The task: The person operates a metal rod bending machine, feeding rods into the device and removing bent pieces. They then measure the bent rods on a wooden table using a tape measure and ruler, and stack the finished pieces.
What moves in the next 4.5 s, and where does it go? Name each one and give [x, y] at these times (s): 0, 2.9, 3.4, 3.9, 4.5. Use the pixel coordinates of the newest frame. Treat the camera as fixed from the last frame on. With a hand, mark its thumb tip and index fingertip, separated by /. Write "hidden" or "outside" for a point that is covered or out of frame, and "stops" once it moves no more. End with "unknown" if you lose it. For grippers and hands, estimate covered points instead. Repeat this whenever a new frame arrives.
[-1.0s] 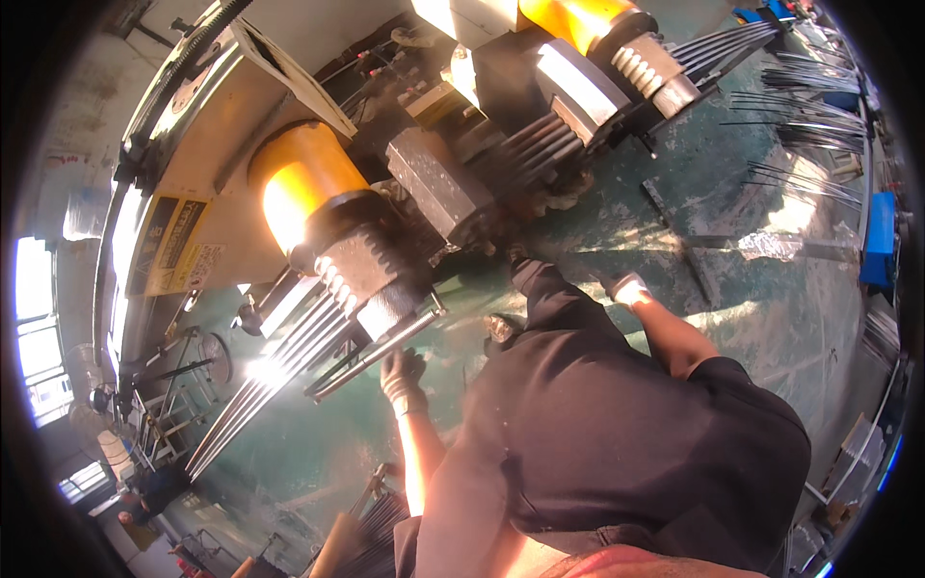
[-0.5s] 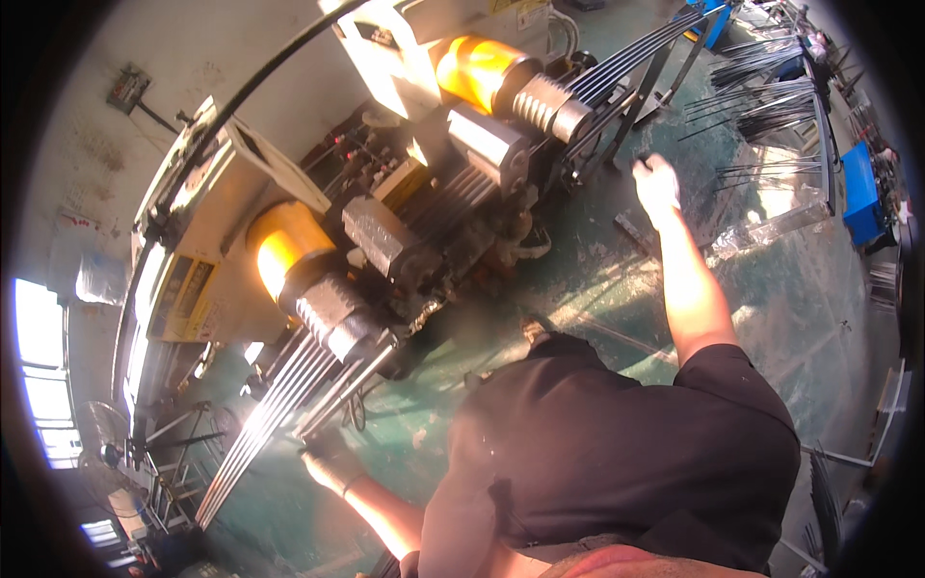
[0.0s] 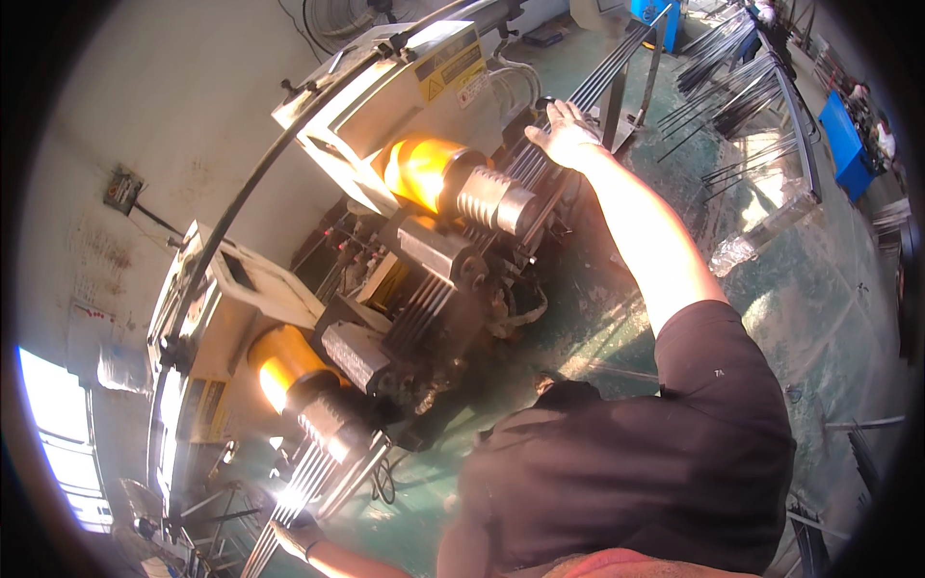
bundle of dark metal rods: [423, 306] [420, 307] [425, 329] [424, 324] [442, 304]
right hand: [531, 127]/[556, 99] [563, 25]/outside [563, 22]/[569, 4] [556, 79]/[562, 63] [475, 244]/[465, 245]

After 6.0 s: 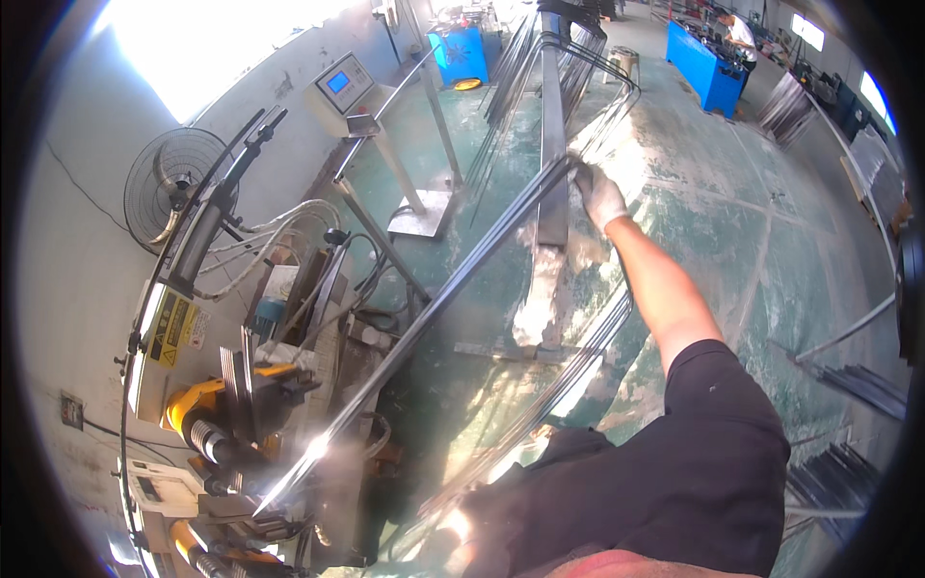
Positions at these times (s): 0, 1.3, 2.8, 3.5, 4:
left hand: [465, 479]/[459, 473] outside outside outside outside
right hand: [579, 174]/[585, 166] [518, 451]/[512, 442] outside outside outside

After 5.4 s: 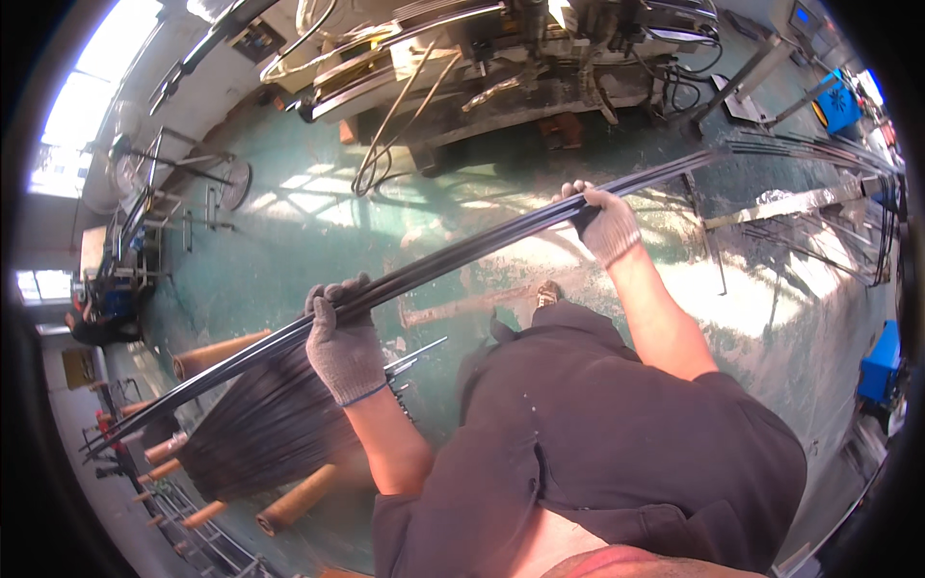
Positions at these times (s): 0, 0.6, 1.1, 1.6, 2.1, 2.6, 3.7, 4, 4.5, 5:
bundle of dark metal rods: [470, 251] [501, 133] [528, 61] [551, 54] [552, 53] [556, 53] [579, 62] [559, 65] [474, 23] [451, 30]
left hand: [309, 306]/[314, 292] [282, 157]/[293, 150] [282, 93]/[288, 89] [330, 66]/[333, 63] [313, 74]/[323, 69] [311, 80]/[315, 80] [343, 55]/[356, 51] [301, 79]/[312, 77] [193, 184]/[199, 177] [189, 187]/[193, 183]
right hand: [595, 194]/[588, 183] [619, 51]/[604, 56] outside outside outside outside/[570, 1] [574, 15]/[570, 19] [589, 15]/[583, 17] [572, 124]/[573, 129] [554, 194]/[564, 191]

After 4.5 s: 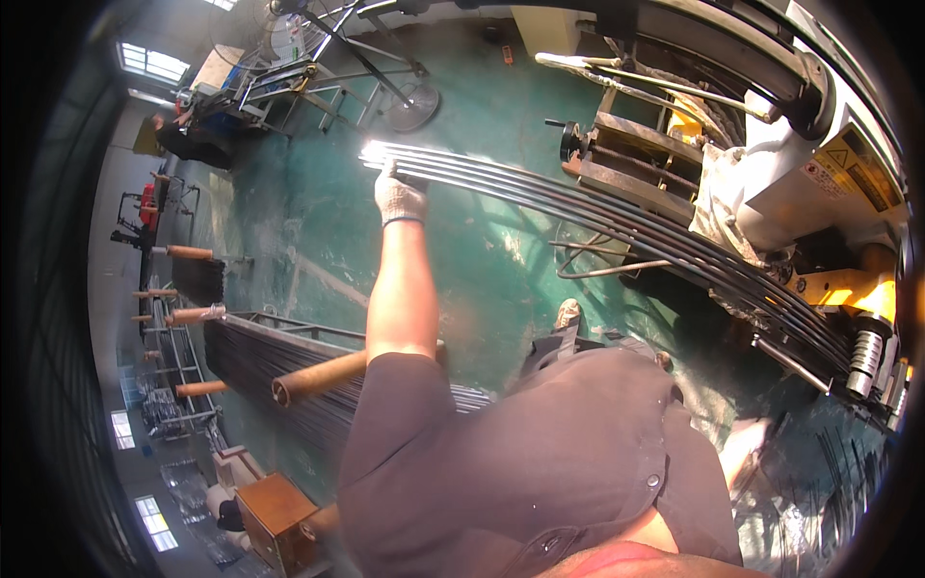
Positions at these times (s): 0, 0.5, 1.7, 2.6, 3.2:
bundle of dark metal rods: [802, 321] [787, 311] stops
left hand: [386, 158]/[398, 150] [375, 147]/[382, 141] [368, 158]/[382, 142] [612, 332]/[620, 326] [660, 305]/[659, 296]
right hand: [755, 415]/[753, 414] [697, 443]/[704, 444] [718, 391]/[711, 392] [715, 442]/[708, 448] [739, 442]/[728, 452]

